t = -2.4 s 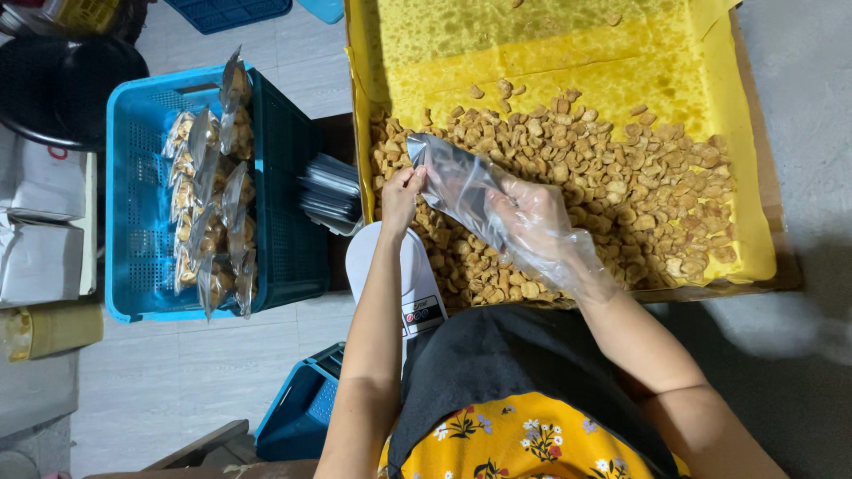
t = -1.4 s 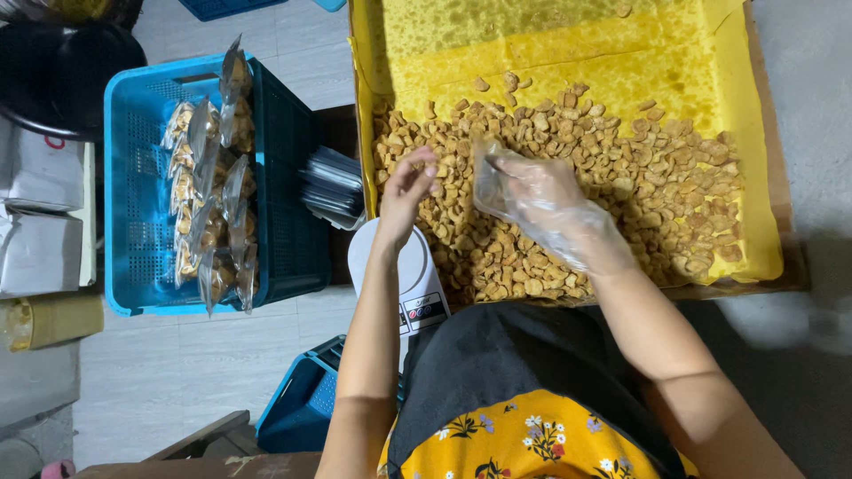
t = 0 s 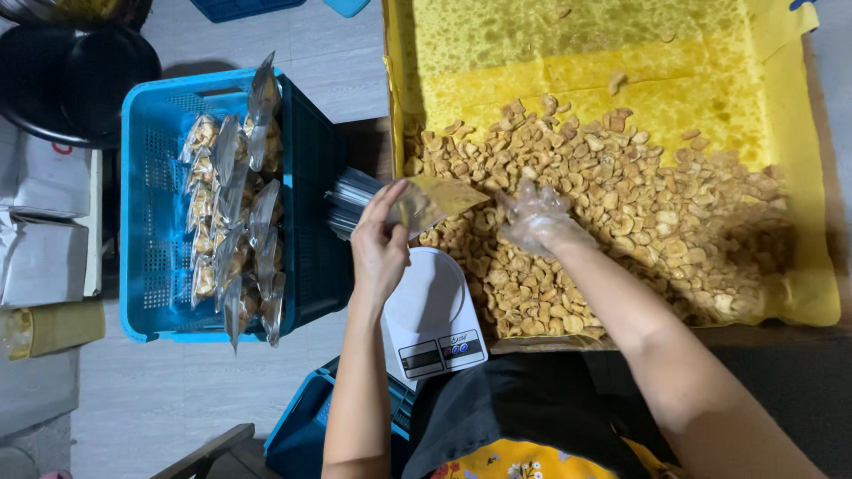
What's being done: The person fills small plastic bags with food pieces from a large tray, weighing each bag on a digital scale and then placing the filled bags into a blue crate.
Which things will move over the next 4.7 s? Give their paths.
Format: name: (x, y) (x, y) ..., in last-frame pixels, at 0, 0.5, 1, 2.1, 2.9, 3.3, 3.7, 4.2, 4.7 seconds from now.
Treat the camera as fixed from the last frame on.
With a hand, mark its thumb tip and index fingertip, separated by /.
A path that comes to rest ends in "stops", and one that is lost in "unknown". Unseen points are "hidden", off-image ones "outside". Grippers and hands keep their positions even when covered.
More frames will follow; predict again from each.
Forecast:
clear and silver plastic pouch: (434, 202) (462, 198) (543, 197) (533, 206) (572, 207) (575, 208) (561, 204) (565, 209) (578, 189)
handful of golden biscuit pieces: hidden (531, 229) (576, 162) hidden hidden hidden hidden hidden hidden
handful of golden biscuit pieces: hidden hidden hidden hidden (651, 204) (582, 189) hidden hidden hidden
handful of golden biscuit pieces: hidden hidden hidden hidden hidden hidden hidden (605, 219) (626, 176)
left hand: (395, 230)/(403, 182) (441, 212)/(453, 171) (540, 219)/(531, 167) (516, 230)/(539, 178) (548, 216)/(584, 168) (559, 213)/(581, 166) (538, 200)/(570, 159) (538, 223)/(573, 177) (563, 195)/(591, 155)
right hand: (496, 230)/(497, 190) (529, 248)/(521, 230) (592, 150)/(607, 114) (527, 256)/(571, 228) (673, 185)/(686, 160) (641, 159)/(644, 150) (624, 222)/(648, 224) (588, 240)/(617, 210) (630, 166)/(656, 144)

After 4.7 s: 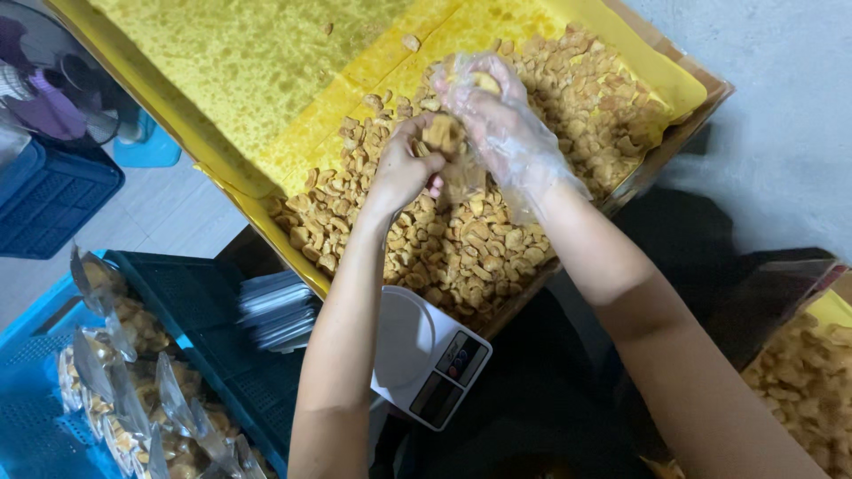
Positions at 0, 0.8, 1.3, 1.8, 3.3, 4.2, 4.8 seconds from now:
clear and silver plastic pouch: (450, 149) (437, 162) (438, 163) (444, 162) (439, 165) (433, 175) (436, 178)
few golden biscuit pieces: hidden hidden (475, 186) (489, 115) hidden hidden hidden
left hand: (442, 161)/(437, 118) (427, 172)/(417, 126) (421, 178)/(431, 130) (424, 173)/(436, 128) (412, 176)/(425, 132) (410, 184)/(418, 143) (414, 185)/(423, 145)
right hand: (460, 93)/(466, 67) (475, 188)/(483, 158) (480, 210)/(469, 200) (481, 125)/(486, 129) (522, 127)/(516, 126) (508, 223)/(504, 208) (508, 211)/(498, 199)

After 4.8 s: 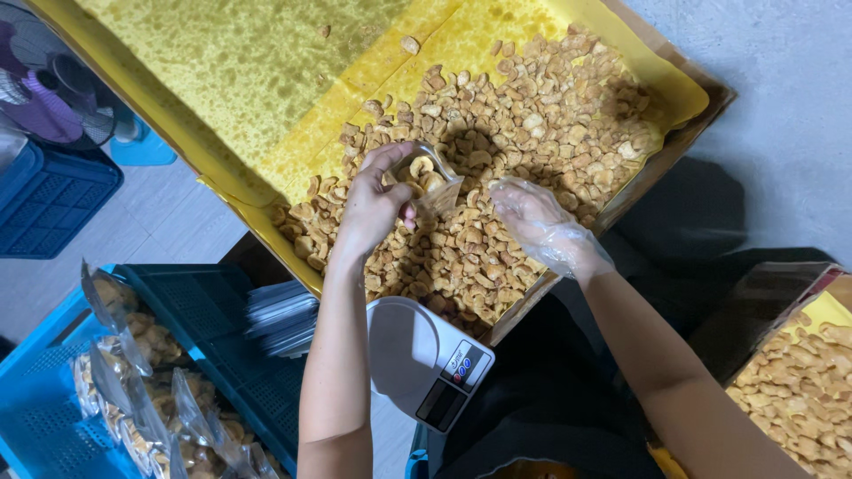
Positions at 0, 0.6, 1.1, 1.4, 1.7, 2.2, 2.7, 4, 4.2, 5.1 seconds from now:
clear and silver plastic pouch: (429, 182) (426, 198) (374, 323) (375, 369) (365, 369) (373, 385) (373, 385) (394, 334) (449, 320) (491, 319)
left hand: (407, 190)/(414, 149) (408, 215)/(406, 174) (371, 368)/(332, 322) (364, 403)/(322, 379) (359, 397)/(312, 387) outside (370, 453)/(298, 463) (347, 341)/(338, 371) (383, 300)/(369, 322) (438, 305)/(418, 309)
right hand: (503, 212)/(493, 199) (443, 176)/(436, 175) (450, 219)/(439, 211) (447, 245)/(435, 236) (449, 250)/(435, 240) (446, 232)/(438, 227) (440, 261)/(407, 249) (402, 306)/(349, 268) (413, 293)/(374, 269) (426, 252)/(399, 254)

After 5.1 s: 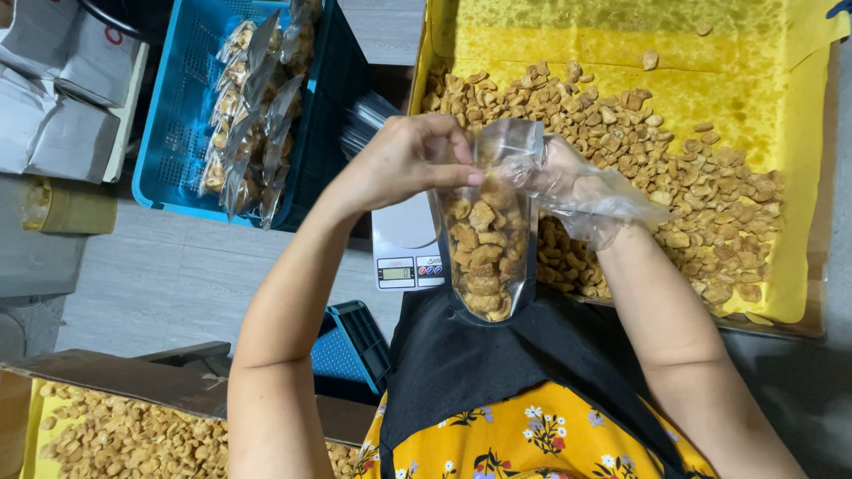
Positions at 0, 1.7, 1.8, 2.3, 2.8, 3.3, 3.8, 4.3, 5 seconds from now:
clear and silver plastic pouch: (489, 224) (474, 233) (473, 237) (388, 183) outside (303, 15) outside stops
left hand: (471, 178)/(457, 168) (421, 188)/(407, 196) (420, 191)/(405, 198) (320, 175)/(324, 170) outside (280, 21)/(270, 11) (330, 75)/(325, 74) (347, 129)/(346, 128) (420, 141)/(422, 139)
right hand: (505, 141)/(488, 129) (487, 155)/(491, 167) (484, 156)/(485, 166) (370, 108)/(346, 119) outside outside (443, 59)/(443, 48) (538, 195)/(536, 182) (516, 160)/(518, 142)

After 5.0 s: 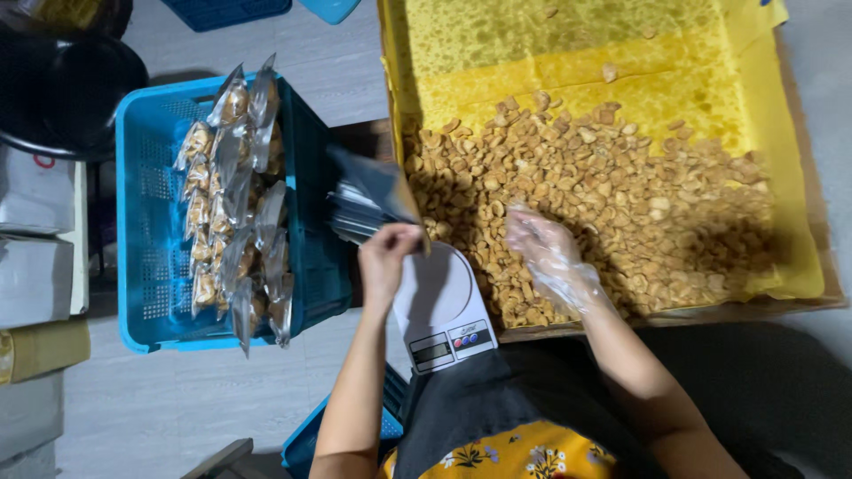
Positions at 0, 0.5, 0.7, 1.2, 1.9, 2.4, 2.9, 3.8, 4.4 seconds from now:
clear and silver plastic pouch: (379, 189) (498, 199) (513, 194) (516, 208) (495, 214) (527, 212) (521, 223) (498, 222) (529, 209)
left hand: (413, 234)/(413, 230) (510, 235)/(502, 233) (511, 231)/(515, 225) (520, 240)/(527, 229) (490, 244)/(474, 197) (438, 208)/(423, 185) (452, 214)/(449, 212) (452, 199)/(445, 200) (450, 196)/(453, 208)
right hand: (514, 235)/(510, 215) (518, 234)/(508, 226) (522, 228)/(516, 230) (531, 236)/(525, 236) (513, 222)/(507, 227) (558, 228)/(546, 212) (580, 236)/(566, 225) (554, 253)/(548, 239) (595, 218)/(596, 218)

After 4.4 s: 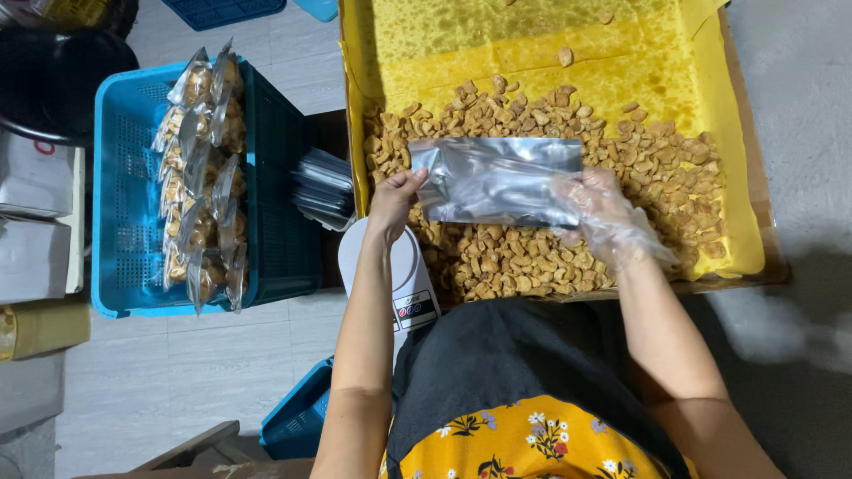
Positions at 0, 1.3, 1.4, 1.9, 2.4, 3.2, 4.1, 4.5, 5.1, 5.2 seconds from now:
clear and silver plastic pouch: (495, 180) (411, 186) (412, 192) (415, 196) (480, 190) (505, 183) (465, 166) (487, 189) (510, 184) (505, 183)
handful of golden biscuit pieces: hidden hidden hidden hidden hidden hidden (534, 229) (566, 185) (524, 168) (512, 172)
left hand: (420, 171)/(424, 183) (389, 208)/(400, 163) (391, 215)/(396, 169) (392, 222)/(400, 175) (470, 208)/(469, 167) (492, 197)/(493, 160) (451, 192)/(455, 138) (477, 207)/(478, 164) (511, 202)/(503, 158) (505, 199)/(503, 157)
right hand: (555, 183)/(559, 184) (456, 285)/(441, 236) (469, 277)/(446, 234) (506, 244)/(463, 209) (570, 155)/(551, 140) (579, 128)/(565, 110) (532, 220)/(528, 209) (607, 154)/(556, 148) (534, 143)/(541, 134) (527, 147)/(532, 135)

